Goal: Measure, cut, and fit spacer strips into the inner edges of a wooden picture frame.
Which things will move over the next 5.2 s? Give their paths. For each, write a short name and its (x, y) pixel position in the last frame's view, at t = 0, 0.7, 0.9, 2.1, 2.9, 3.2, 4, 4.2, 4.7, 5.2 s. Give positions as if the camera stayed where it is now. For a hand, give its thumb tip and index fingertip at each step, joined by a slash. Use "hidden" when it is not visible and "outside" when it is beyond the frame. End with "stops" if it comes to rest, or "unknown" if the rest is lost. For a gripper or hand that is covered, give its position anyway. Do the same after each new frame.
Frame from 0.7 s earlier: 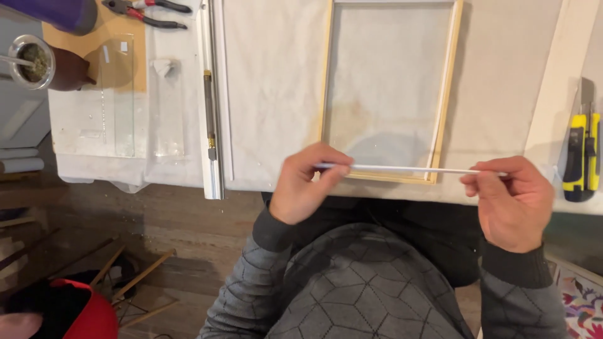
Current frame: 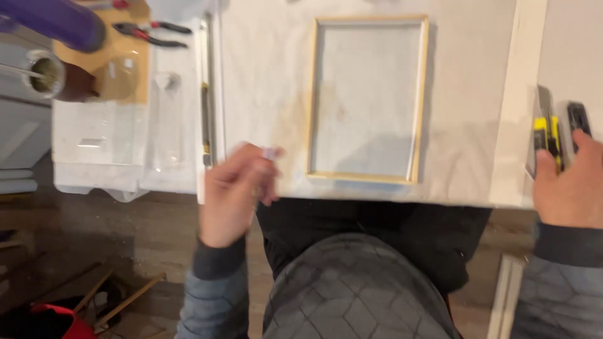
white spacer strip: (269, 154) (338, 195) (330, 206) (330, 232) (328, 235) (328, 233) (340, 232) (307, 238) (102, 209) (166, 186)
yellow and black utility knife: (546, 139) (521, 158) (454, 201) (348, 263) (349, 263) (376, 268) (374, 276) (391, 275) (551, 299) outside
clear adhesive backing strip: hidden hidden hidden hidden hidden hidden hidden (342, 233) (545, 256) hidden
left hand: (260, 157)/(273, 148) (335, 205)/(345, 193) (331, 212)/(339, 204) (331, 239)/(334, 230) (329, 245)/(333, 224) (332, 241)/(330, 224) (339, 237)/(331, 226) (314, 233)/(303, 227) (20, 234)/(48, 226) (97, 183)/(104, 187)
right hand: (543, 156)/(576, 143) (524, 143)/(532, 121) (465, 171)/(456, 153) (347, 242)/(351, 235) (351, 248)/(354, 242) (349, 238)/(345, 218) (357, 219)/(352, 218) (372, 220)/(372, 220) (574, 264)/(582, 268) outside

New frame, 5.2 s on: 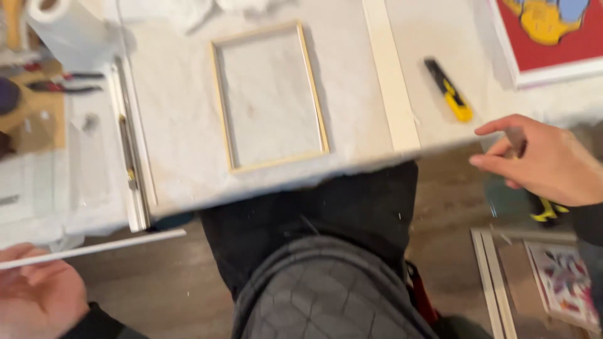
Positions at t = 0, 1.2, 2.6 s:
white spacer strip: (80, 250) (253, 204) (275, 186)
yellow and black utility knife: (537, 188) (392, 124) hidden
left hand: outside/(2, 268) (199, 192)/(201, 198) (231, 203)/(225, 192)
right hand: (475, 161)/(478, 137) (336, 210)/(323, 187) (328, 175)/(324, 169)

